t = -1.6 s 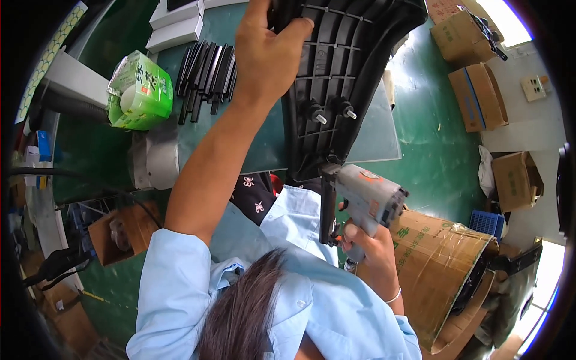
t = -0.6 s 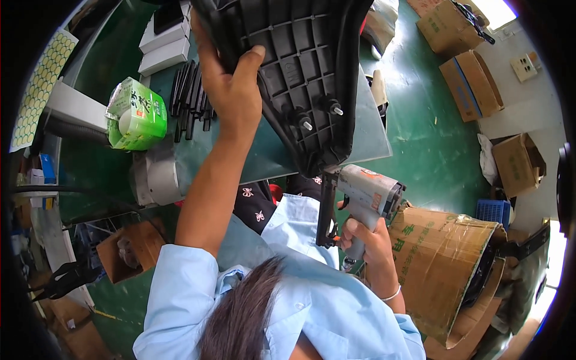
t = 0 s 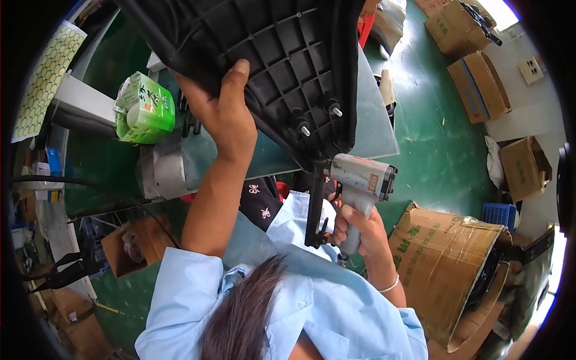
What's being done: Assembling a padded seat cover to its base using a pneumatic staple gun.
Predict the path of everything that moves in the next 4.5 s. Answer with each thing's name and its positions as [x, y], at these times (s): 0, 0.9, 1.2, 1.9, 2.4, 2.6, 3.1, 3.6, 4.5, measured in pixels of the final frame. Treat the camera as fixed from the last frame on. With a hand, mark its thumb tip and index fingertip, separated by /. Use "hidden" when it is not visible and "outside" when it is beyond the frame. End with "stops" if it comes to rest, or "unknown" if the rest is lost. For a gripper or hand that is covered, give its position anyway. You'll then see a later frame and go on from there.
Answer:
black padded seat with ribbed base: [261, 45] [246, 32] [244, 38] [221, 56] [248, 77] [248, 88] [250, 91] [256, 92] [294, 124]
gray pneumatic staple gun: [354, 191] [390, 183] [384, 179] [378, 178] [395, 179] [397, 170] [379, 164] [368, 180] [375, 184]
left hand: [242, 64]/[185, 41] [260, 84]/[234, 69] [268, 94]/[235, 72] [61, 147]/[86, 66] [86, 117]/[102, 89] [82, 133]/[103, 96] [92, 141]/[114, 99] [107, 137]/[126, 99] [196, 168]/[180, 137]
right hand: [346, 209]/[337, 200] [386, 197]/[369, 185] [382, 189]/[362, 181] [370, 195]/[358, 182] [378, 198]/[377, 180] [385, 185]/[376, 173] [370, 186]/[362, 175] [357, 208]/[350, 192] [361, 206]/[365, 187]

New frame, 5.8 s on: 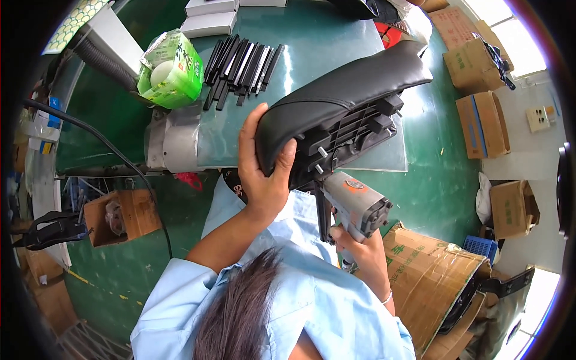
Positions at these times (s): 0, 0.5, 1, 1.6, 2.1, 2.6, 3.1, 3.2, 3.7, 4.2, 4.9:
black padded seat with ribbed base: [335, 115] [332, 108] [349, 109] [398, 85] [497, 111] [524, 129] [455, 65] [431, 37] [283, 96] [264, 122] [264, 122]
gray pneumatic staple gun: [351, 207] [351, 207] [353, 205] [369, 217] [379, 198] [377, 201] [357, 195] [361, 195] [390, 139] [375, 133] hidden
left hand: [293, 142]/[262, 106] [292, 133]/[262, 104] [322, 42]/[313, 50] [404, 14]/[395, 19] outside outside outside outside [286, 34]/[289, 43] unknown
right hand: [334, 235]/[340, 215] [337, 239]/[334, 219] [340, 231]/[330, 218] [348, 238]/[356, 219] [362, 219]/[368, 203] [359, 222]/[358, 216] [343, 221]/[345, 197] [348, 223]/[349, 199] [385, 161]/[401, 138] [370, 108]/[381, 89] unknown

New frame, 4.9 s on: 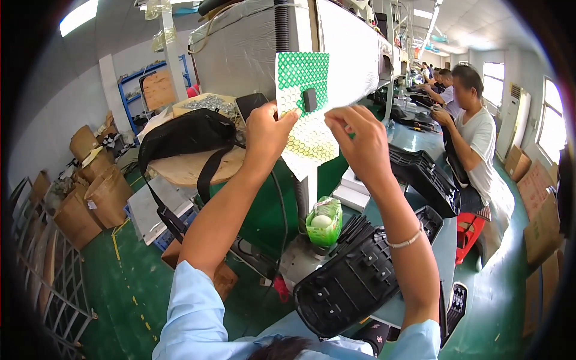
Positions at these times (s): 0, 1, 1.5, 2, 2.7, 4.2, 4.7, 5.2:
black padded seat with ribbed base: [360, 274] [360, 274] [360, 274] [360, 274] [360, 274] [273, 289] [223, 236] [278, 198]
small round green sticker: hidden hidden hidden [303, 110] [342, 175] hidden hidden hidden
left hand: [294, 115]/[290, 112] [298, 108]/[298, 110] [298, 107]/[301, 106] [301, 107]/[301, 106] [286, 115]/[284, 107] [214, 326]/[225, 311] [185, 288]/[194, 283] [216, 244]/[222, 243]
right hand: [330, 124]/[331, 119] [309, 107]/[311, 104] [307, 106]/[311, 103] [307, 106]/[309, 103] [352, 180]/[352, 177] [319, 283]/[339, 258] [354, 245]/[362, 228] [422, 187]/[421, 200]

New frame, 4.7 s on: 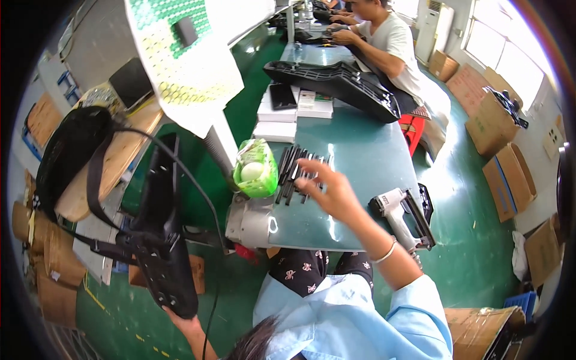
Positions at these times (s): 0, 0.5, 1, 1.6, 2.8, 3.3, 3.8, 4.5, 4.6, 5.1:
black padded seat with ribbed base: [160, 236] [192, 167] stops
black padded seat with ribbed base: [335, 85] [335, 85] [337, 81] [428, 132] [339, 233] [372, 195] [360, 211] [378, 186] [380, 184] [376, 172]
left hand: [163, 305]/[168, 293] [162, 245]/[167, 239] [172, 271]/[177, 267] [247, 279]/[252, 290] [255, 185]/[314, 185] [284, 180]/[342, 195] [301, 189]/[357, 216] [329, 178]/[385, 161] [328, 177]/[383, 159] [325, 176]/[385, 163]
right hand: [303, 184]/[304, 161] [356, 97]/[357, 111] [354, 90]/[350, 93] [478, 141]/[471, 132] [385, 208]/[388, 186] [389, 153]/[387, 140] [376, 217]/[387, 201] [393, 185]/[394, 191] [393, 183]/[400, 185] [403, 193]/[407, 192]

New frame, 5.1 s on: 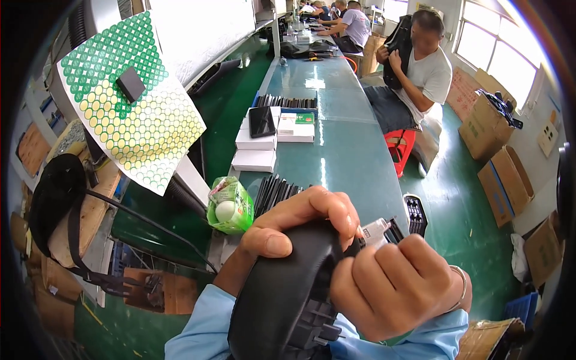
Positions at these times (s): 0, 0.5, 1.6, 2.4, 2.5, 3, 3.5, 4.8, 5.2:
black padded seat with ribbed base: [286, 297] [278, 309] [284, 307] [280, 312] [281, 307] [280, 311] [285, 309] [274, 309] [267, 321]
left hand: [267, 253]/[343, 231] [266, 278]/[300, 275] [255, 265]/[298, 286] [245, 278]/[316, 283] [242, 275]/[314, 280] [244, 261]/[323, 270] [248, 238]/[308, 279] [246, 229]/[311, 284] [189, 252]/[282, 294]
right hand: [365, 261]/[368, 262] [338, 285]/[347, 277] [355, 264]/[360, 264] [336, 277]/[341, 283] [345, 276]/[349, 281] [334, 298]/[339, 294] [343, 298]/[348, 297] [337, 283]/[341, 276] [327, 282]/[334, 270]

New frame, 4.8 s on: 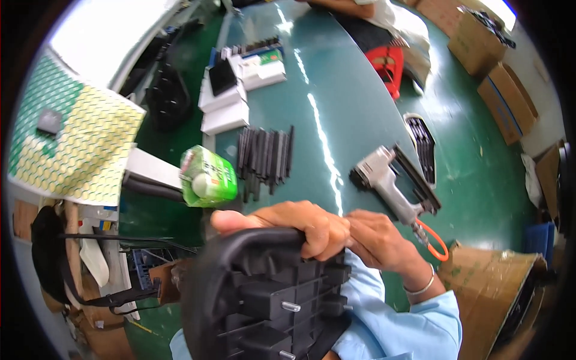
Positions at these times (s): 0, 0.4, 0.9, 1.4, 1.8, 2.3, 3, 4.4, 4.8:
black padded seat with ribbed base: [265, 295] [257, 312] [260, 305] [295, 185] [317, 183] [330, 179] [330, 213] [327, 237] [338, 246]
left hand: [198, 216]/[299, 260] [124, 278]/[238, 303] [142, 333]/[238, 282] [203, 2]/[282, 45] [264, 33]/[331, 40] [295, 48]/[339, 39] [370, 99]/[328, 105] [350, 164]/[293, 129] [361, 156]/[308, 131]
right hand: [339, 242]/[343, 233] [328, 242]/[334, 226] [325, 230]/[337, 220] [349, 143]/[359, 155] [359, 151]/[374, 136] [366, 120]/[353, 75] [352, 179]/[361, 143] [367, 154]/[360, 162] [374, 221]/[369, 242]

